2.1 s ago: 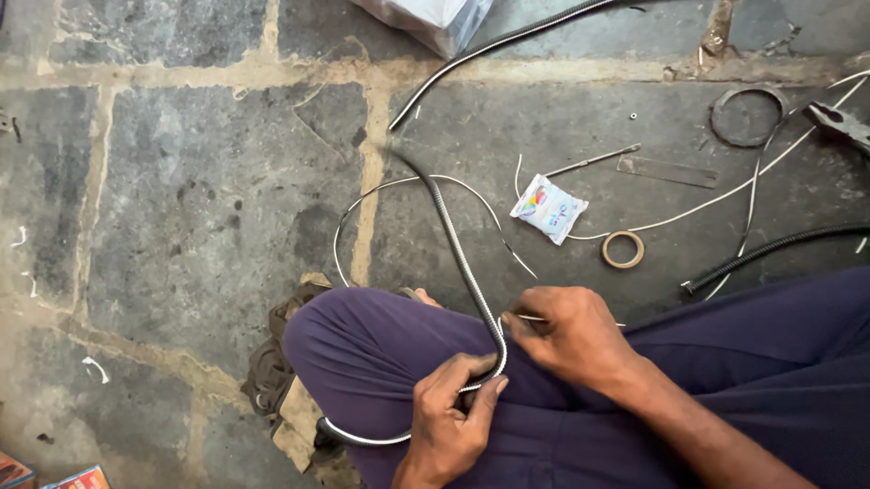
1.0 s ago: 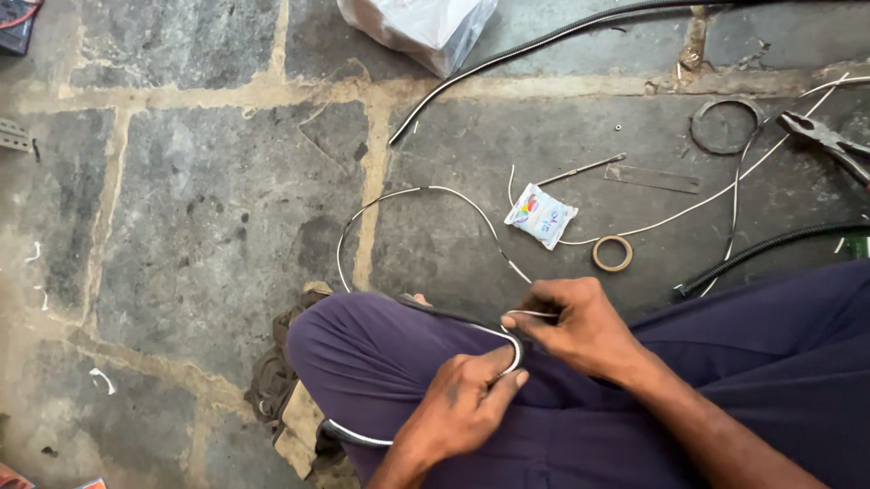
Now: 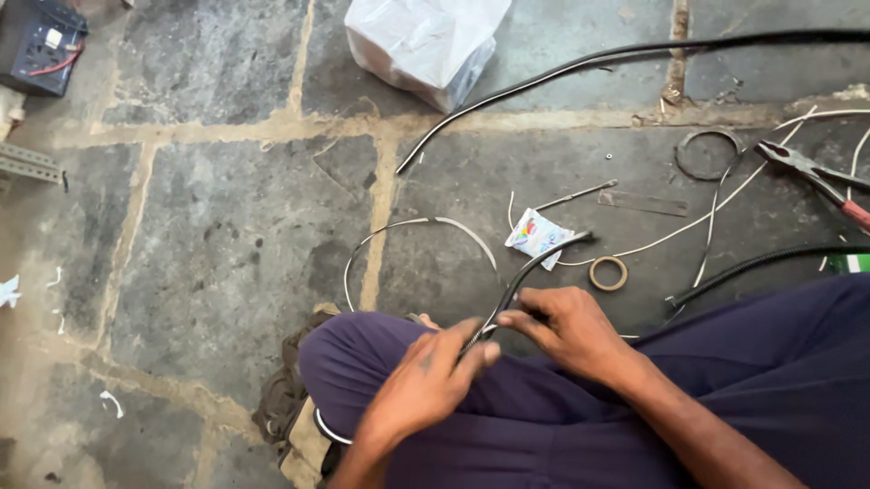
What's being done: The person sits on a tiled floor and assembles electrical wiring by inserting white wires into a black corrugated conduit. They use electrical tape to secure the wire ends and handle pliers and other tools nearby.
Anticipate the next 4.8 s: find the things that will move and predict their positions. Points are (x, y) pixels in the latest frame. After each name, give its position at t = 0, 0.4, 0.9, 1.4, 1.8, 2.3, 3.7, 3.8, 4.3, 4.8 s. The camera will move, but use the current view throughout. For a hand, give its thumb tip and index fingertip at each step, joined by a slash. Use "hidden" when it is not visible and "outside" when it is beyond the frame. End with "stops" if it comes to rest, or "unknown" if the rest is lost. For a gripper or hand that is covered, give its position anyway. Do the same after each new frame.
black corrugated conduit with white stripe: (483, 334) (485, 344) (487, 333) (487, 329) (493, 335) (468, 371) (473, 370) (481, 348) (479, 355) (480, 375)
white wire with black tape bands: (492, 261) (491, 279) (478, 269) (492, 279) (501, 279) (494, 276) (501, 293) (513, 276) (524, 296) (510, 298)
left hand: (487, 350)/(479, 324) (498, 340)/(491, 329) (490, 334)/(495, 332) (497, 337)/(491, 357) (498, 349)/(496, 348) (497, 317)/(505, 316) (495, 361)/(491, 342) (497, 356)/(496, 341) (501, 342)/(503, 329) (505, 370)/(487, 356)
right hand: (505, 322)/(531, 319) (517, 312)/(528, 306) (506, 319)/(519, 315) (508, 319)/(518, 309) (510, 308)/(508, 297) (517, 309)/(518, 292) (501, 313)/(505, 301) (504, 319)/(501, 299) (511, 322)/(514, 318) (500, 317)/(497, 311)

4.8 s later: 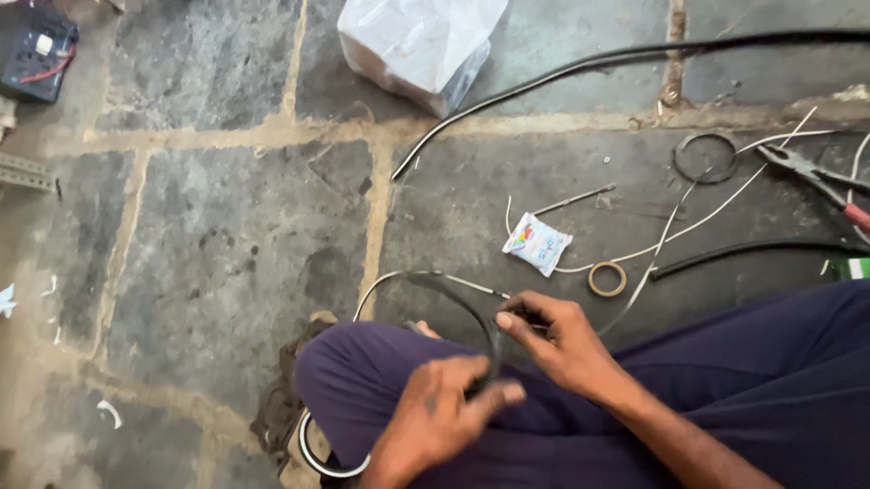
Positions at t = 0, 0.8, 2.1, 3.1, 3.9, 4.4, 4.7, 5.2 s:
black corrugated conduit with white stripe: (483, 380) (482, 352) (482, 354) (474, 314) (530, 333) (527, 353) (506, 355) (497, 342)
white wire with black tape bands: (514, 302) (529, 320) (525, 315) (537, 365) (566, 368) (568, 395) (548, 393) (563, 354)
left hand: (509, 376)/(490, 361) (502, 348)/(498, 331) (512, 336)/(507, 327) (474, 326)/(474, 302) (534, 347)/(534, 324) (538, 375)/(542, 360) (534, 362)/(520, 343) (526, 331)/(516, 327)
right hand: (504, 321)/(501, 315) (516, 325)/(523, 320) (539, 320)/(535, 303) (542, 345)/(548, 321) (558, 337)/(565, 319) (551, 336)/(556, 329) (540, 350)/(536, 337) (543, 316)/(544, 301)

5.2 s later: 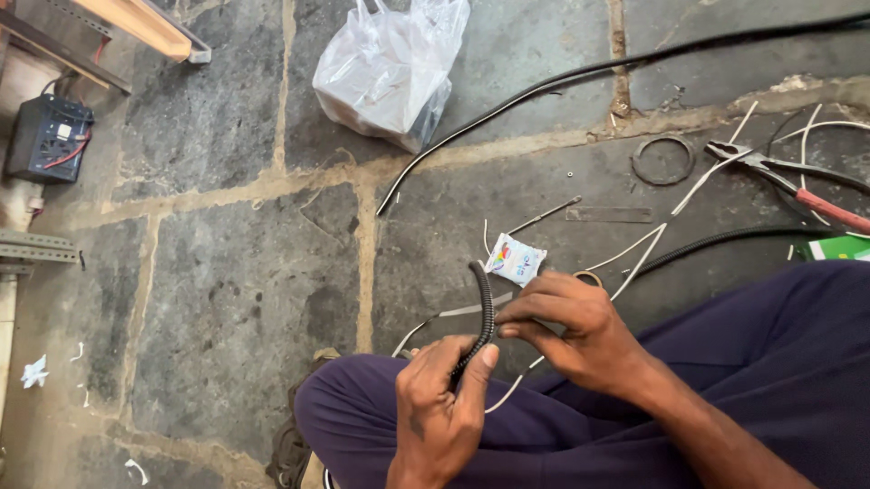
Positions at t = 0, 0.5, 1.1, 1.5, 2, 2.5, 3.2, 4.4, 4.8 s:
black corrugated conduit with white stripe: (465, 361) (461, 360) (460, 365) (510, 372) (501, 358) (520, 430) (504, 413) (495, 421) (502, 402)
white wire with black tape bands: (530, 367) (520, 423) (525, 374) (538, 361) (550, 366) (556, 365) (568, 398) (563, 428) (557, 410)
left hand: (490, 348)/(483, 346) (445, 366)/(472, 374) (488, 356)/(492, 348) (503, 386)/(514, 390) (502, 379)/(520, 371) (515, 378)/(532, 372) (493, 421)/(532, 431) (452, 344)/(486, 369) (430, 342)/(468, 357)
right hand: (508, 332)/(506, 317) (515, 351)/(501, 338) (538, 349)/(508, 324) (524, 336)/(513, 322) (532, 323)/(527, 306) (562, 280)/(565, 266) (533, 309)/(539, 297) (539, 336)/(532, 322) (534, 353)/(525, 334)

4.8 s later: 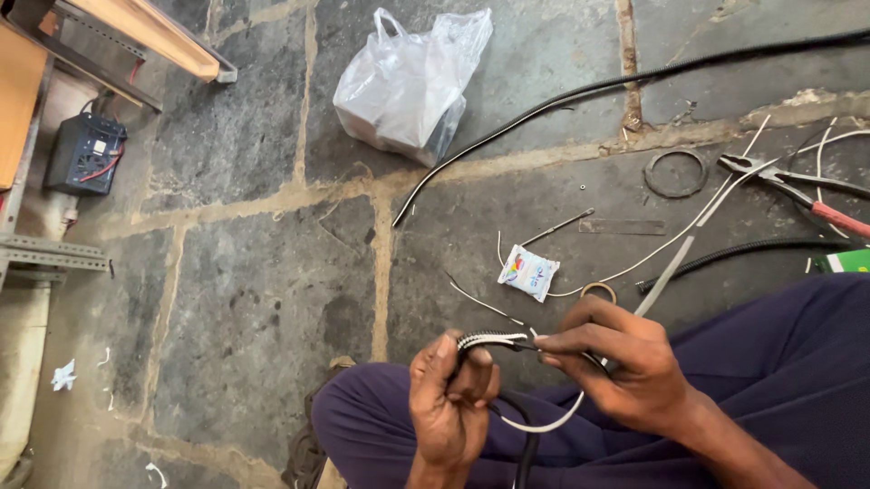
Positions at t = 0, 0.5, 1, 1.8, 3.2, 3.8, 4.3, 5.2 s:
black corrugated conduit with white stripe: (514, 405) (518, 432) (497, 404) (505, 409) (460, 390) (460, 395) (528, 334) (541, 327)
white wire with black tape bands: (568, 414) (610, 461) (545, 388) (552, 393) (525, 347) (509, 342) (552, 378) (559, 381)
left hand: (443, 344)/(480, 360) (473, 346)/(498, 379) (505, 347)/(511, 329) (511, 363)/(513, 367) (476, 326)/(491, 313) (484, 313)/(483, 300) (521, 336)/(517, 323) (519, 347)/(518, 325)
right hand: (545, 357)/(537, 338) (540, 349)/(517, 313) (553, 337)/(539, 325) (555, 340)/(545, 323) (525, 386)/(529, 335) (542, 356)/(507, 323) (557, 313)/(551, 303) (549, 332)/(550, 326)

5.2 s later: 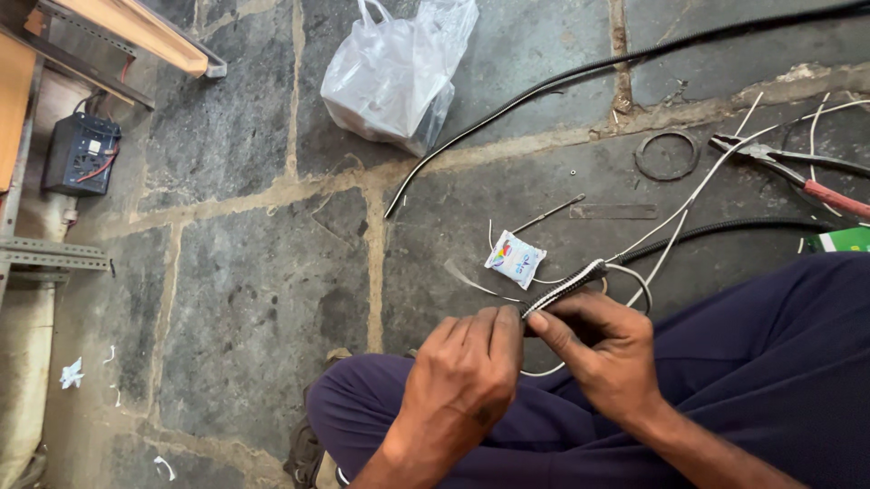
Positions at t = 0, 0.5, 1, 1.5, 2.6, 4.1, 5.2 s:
black corrugated conduit with white stripe: (527, 319) (527, 329) (512, 388) (507, 402) (523, 315) (497, 410) (461, 382)
white wire with black tape bands: (546, 372) (548, 379) (550, 381) (540, 379) (640, 322) (567, 368) (487, 334)
flat metal blade: (613, 211) (613, 211) (613, 211) (613, 211) (613, 211) (613, 211) (489, 290)
left hand: (505, 340)/(503, 318) (521, 338)/(505, 338) (524, 341)/(511, 326) (513, 339)/(495, 340) (505, 317)/(509, 307) (512, 347)/(514, 323) (453, 289)/(473, 286)
right hand: (536, 324)/(537, 318) (538, 327)/(539, 319) (542, 317)/(536, 317) (529, 333)/(529, 326) (531, 298)/(537, 294) (539, 327)/(540, 336) (502, 303)/(497, 271)

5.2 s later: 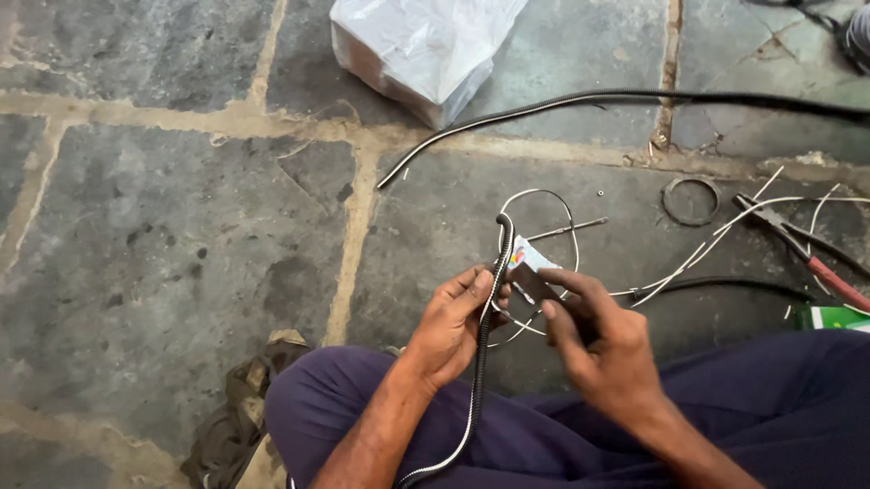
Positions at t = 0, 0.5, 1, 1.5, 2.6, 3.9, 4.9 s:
black corrugated conduit with white stripe: (478, 380) (479, 374) (477, 385) (473, 394) (468, 407) (471, 414) (455, 406)
white wire with black tape bands: (517, 333) (542, 345) (542, 350) (532, 357) (532, 349) (524, 373) (532, 383)
flat metal blade: (536, 287) (548, 278) (545, 285) (534, 293) (532, 301) (526, 305) (630, 254)
left hand: (486, 276)/(506, 277) (502, 286)/(520, 281) (507, 291)/(518, 282) (492, 290)/(506, 285) (497, 311)/(504, 275) (506, 326)/(510, 270) (474, 299)/(483, 274)
right hand: (555, 305)/(554, 269) (561, 293)/(558, 263) (556, 298)/(549, 273) (546, 306)/(536, 281) (543, 312)/(530, 294) (543, 311)/(528, 301) (640, 270)/(636, 265)

